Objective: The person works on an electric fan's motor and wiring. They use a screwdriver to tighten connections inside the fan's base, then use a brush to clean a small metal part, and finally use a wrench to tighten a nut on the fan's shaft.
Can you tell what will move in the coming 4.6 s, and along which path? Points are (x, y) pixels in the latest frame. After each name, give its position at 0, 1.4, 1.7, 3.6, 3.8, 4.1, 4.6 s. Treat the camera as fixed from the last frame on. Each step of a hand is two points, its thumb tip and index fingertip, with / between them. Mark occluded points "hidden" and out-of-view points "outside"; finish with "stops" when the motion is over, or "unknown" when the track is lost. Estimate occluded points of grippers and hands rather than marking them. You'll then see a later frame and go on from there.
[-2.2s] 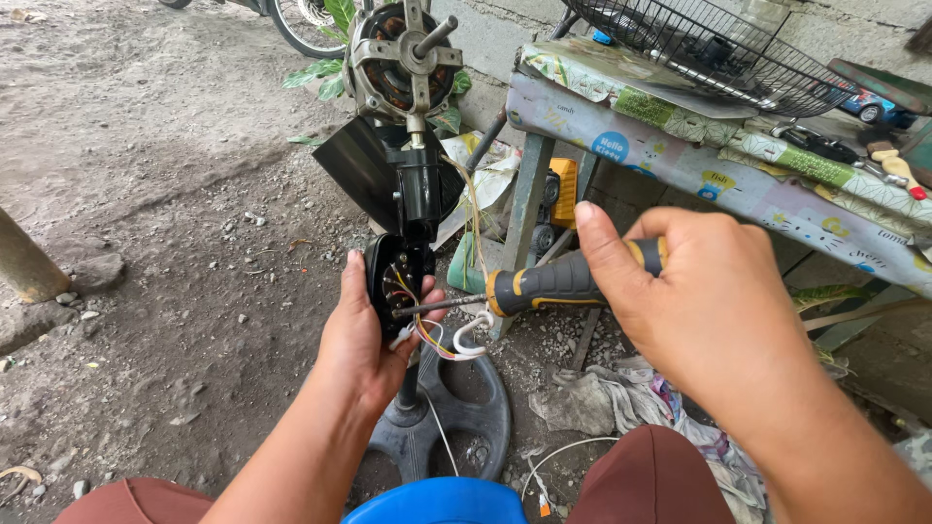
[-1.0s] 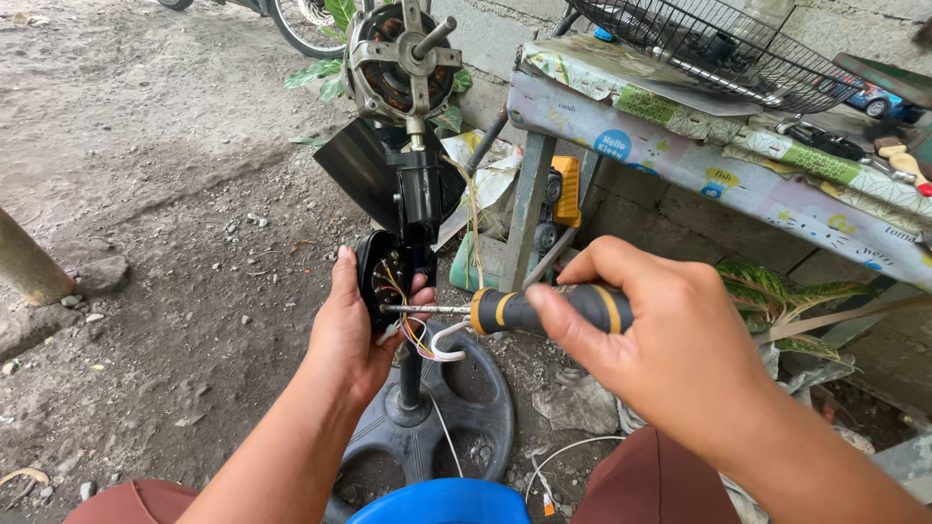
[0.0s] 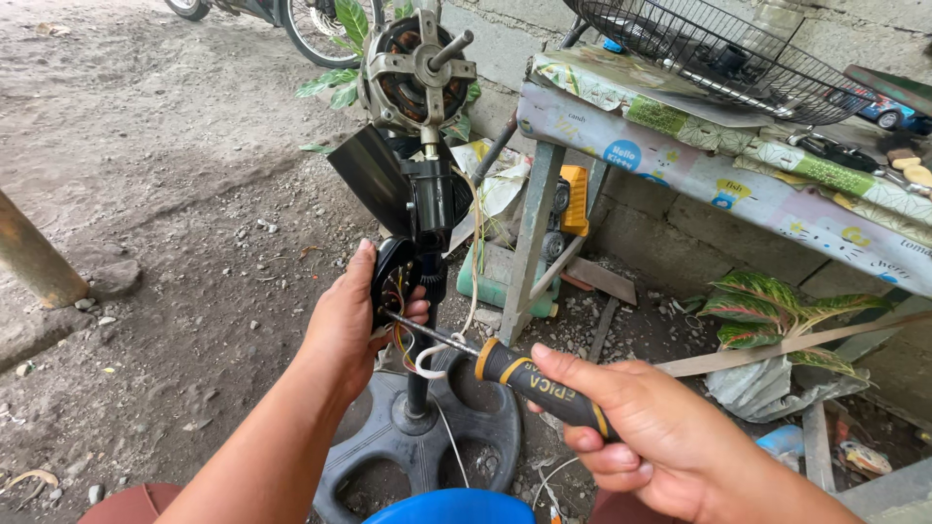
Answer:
grey and yellow screwdriver: (517, 373) (495, 382) (478, 389) hidden hidden (915, 169) (915, 169)
black fan switch housing: (390, 284) (379, 250) (373, 258) (484, 219) (487, 211) (487, 224) (481, 254)
wire bundle with white connector: (422, 352) (406, 327) (404, 330) (532, 267) (533, 272) stops
left hand: (362, 246)/(406, 268) (336, 209)/(396, 232) (327, 220)/(390, 240) (445, 172)/(503, 201) (441, 170)/(513, 196) (442, 180)/(517, 206) (440, 205)/(494, 224)
right hand: (546, 350)/(542, 407) (531, 363)/(498, 415) (508, 369)/(473, 424) unknown

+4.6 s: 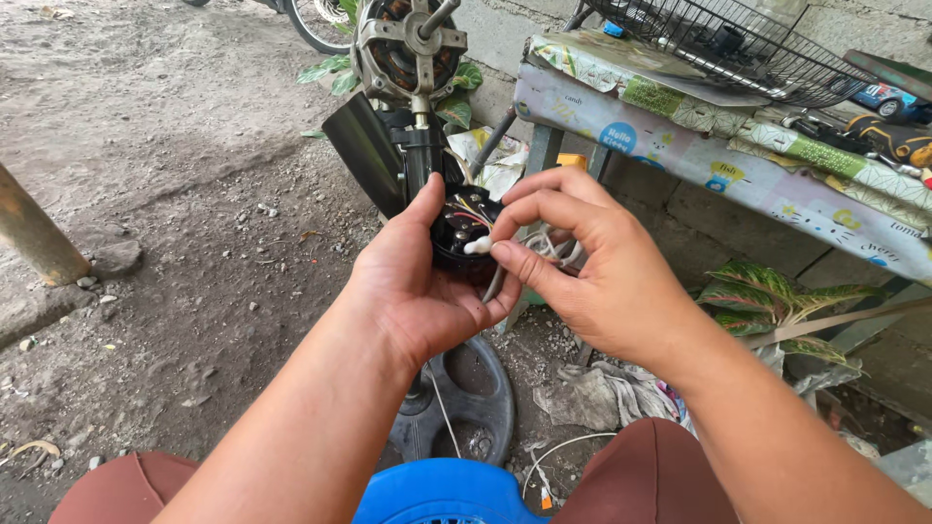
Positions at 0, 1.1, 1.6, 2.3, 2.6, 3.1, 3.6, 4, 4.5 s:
black fan switch housing: (467, 230) (470, 221) (471, 213) (466, 214) (478, 205) (478, 217) (475, 220) (464, 212) (467, 219)
wire bundle with white connector: (517, 247) (525, 224) (513, 225) (508, 224) (503, 231) (510, 250) (504, 252) (514, 249) (502, 254)
left hand: (429, 181)/(481, 201) (448, 170)/(496, 213) (437, 163)/(488, 213) (430, 183)/(473, 208) (438, 176)/(478, 206) (442, 189)/(483, 213) (434, 196)/(481, 213) (422, 190)/(473, 207) (477, 233)/(482, 225)
right hand: (499, 259)/(498, 237) (531, 215)/(521, 206) (510, 231)/(518, 204) (515, 242)/(512, 200) (524, 256)/(498, 239) (510, 279)/(504, 256) (508, 268)/(509, 248) (523, 270)/(518, 250) (511, 280)/(508, 270)

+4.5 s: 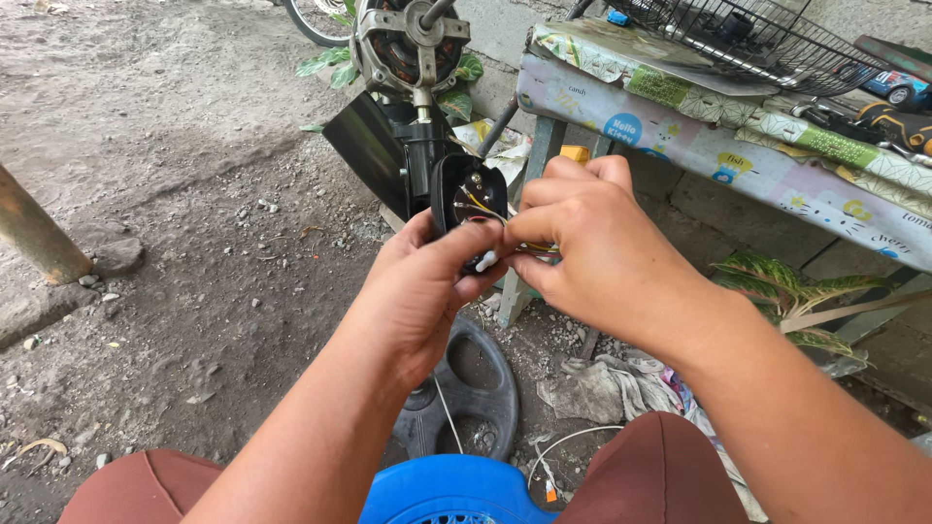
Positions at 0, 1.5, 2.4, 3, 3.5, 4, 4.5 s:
black fan switch housing: (469, 208) (397, 328) (400, 368) stops
wire bundle with white connector: (505, 243) (440, 328) stops
left hand: (479, 222)/(484, 214) (409, 322)/(383, 307) (571, 201)/(520, 151) (746, 188)/(717, 172) (732, 208)/(705, 195) (705, 220)/(678, 208) (699, 214)/(671, 201)
right hand: (515, 270)/(511, 259) (472, 329)/(474, 326) (629, 208)/(621, 204) (926, 133)/outside (888, 181)/outside (867, 173)/(884, 167) (823, 134)/(838, 127)

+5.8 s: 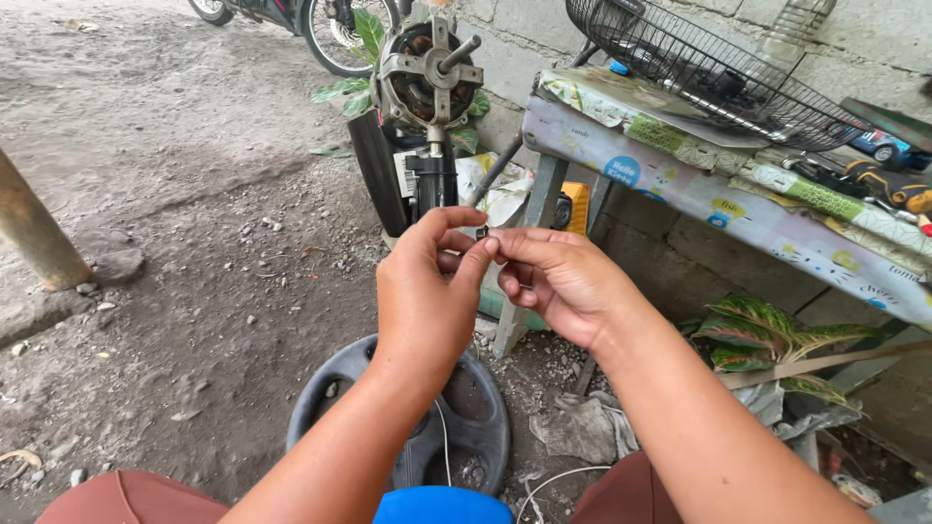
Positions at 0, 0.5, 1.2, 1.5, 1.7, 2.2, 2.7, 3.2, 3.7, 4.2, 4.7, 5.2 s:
small round metal part: (484, 234) (646, 184) (819, 175) (815, 158) (793, 165) (643, 208) (592, 194) (534, 178) (517, 209) (492, 247) stops
cream brush with red tip: (917, 220) (917, 220) (884, 220) outside outside (912, 94) (763, 88) (773, 72) (724, 107) (650, 156) (651, 171) (638, 206)
left hand: (493, 244)/(483, 222) (659, 192)/(645, 183) (812, 162)/(812, 170) (794, 151)/(805, 168) (774, 157)/(786, 172) (633, 205)/(639, 206) (539, 171)/(552, 178) (517, 176)/(529, 180) (500, 207)/(508, 206) (480, 246)/(486, 249) stops
right hand: (509, 234)/(498, 248) (723, 194)/(711, 202) (859, 220)/(894, 228) outside outside outside (892, 42)/(876, 6) (914, 8)/outside (807, 41)/(770, 61) (711, 96)/(686, 110) (716, 110)/(695, 127) (716, 131)/(696, 148)

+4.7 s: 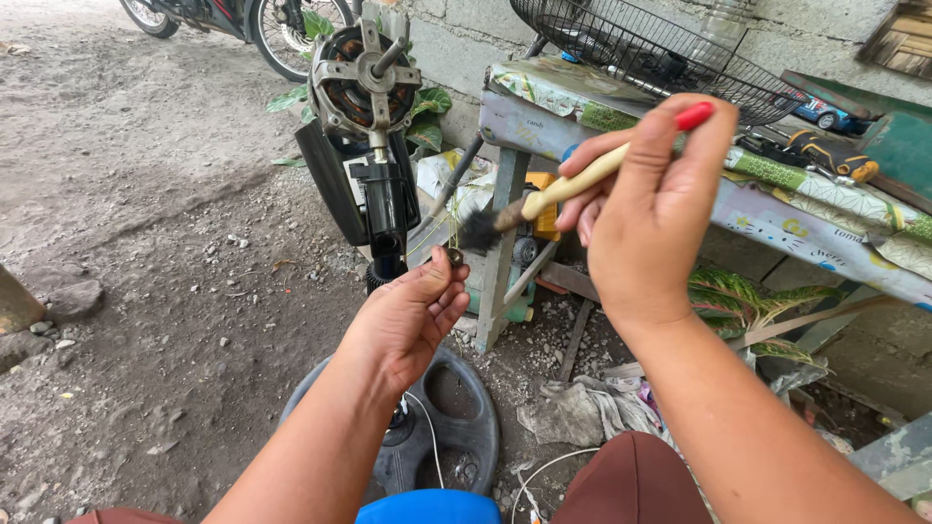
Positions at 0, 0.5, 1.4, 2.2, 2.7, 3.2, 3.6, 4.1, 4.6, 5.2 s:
small round metal part: (454, 258) (455, 256) (457, 254) hidden hidden (460, 239) (465, 241) hidden hidden hidden
cream brush with red tip: (585, 176) (579, 210) (632, 166) (597, 197) (606, 192) (637, 183) (644, 174) (623, 192) (605, 197) (640, 185)
left hand: (440, 256)/(453, 260) (440, 256)/(450, 263) (464, 266)/(470, 248) (474, 282)/(465, 258) (474, 275)/(469, 248) (452, 237)/(464, 226) (456, 247)/(464, 231) (457, 240)/(468, 241) (462, 247)/(471, 251) (476, 244)/(487, 251)
right hand: (650, 111)/(634, 128) (653, 132)/(638, 148) (712, 108)/(704, 122) (653, 140)/(660, 146) (676, 132)/(673, 142) (708, 134)/(703, 146) (717, 127)/(710, 136) (682, 136)/(685, 140) (672, 127)/(675, 134) (706, 120)/(708, 131)

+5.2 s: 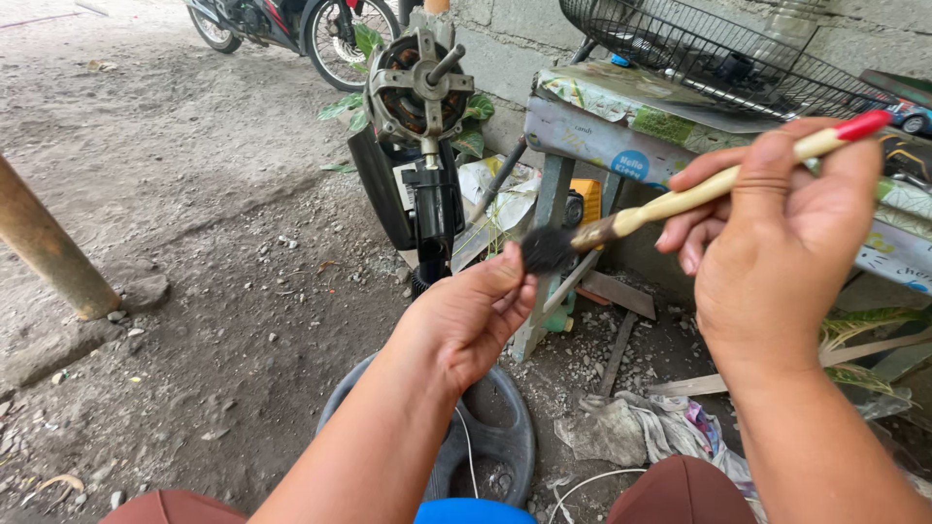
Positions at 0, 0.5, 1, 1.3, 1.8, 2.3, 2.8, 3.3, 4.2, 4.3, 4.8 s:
small round metal part: hidden hidden hidden hidden hidden hidden (570, 245) (634, 258) hidden hidden hidden
cream brush with red tip: (699, 192) (685, 196) (673, 187) (669, 199) (675, 197) (674, 204) outside (812, 45) (799, 90) (789, 90) hidden
left hand: (518, 250)/(529, 257) (522, 261)/(531, 267) (523, 258)/(534, 263) (512, 255)/(522, 259) (516, 258)/(522, 258) (524, 268)/(531, 267) (562, 242)/(572, 246) (632, 250)/(640, 246) (547, 227)/(553, 225) (547, 226)/(553, 223) (568, 225)/(573, 222)
right hand: (778, 124)/(779, 135) (769, 120)/(770, 137) (756, 113)/(758, 131) (751, 124)/(761, 131) (758, 114)/(759, 126) (757, 121)/(759, 132) outside (873, 22)/(846, 35) (717, 84)/(717, 91) (709, 100)/(708, 103) (725, 89)/(725, 93)

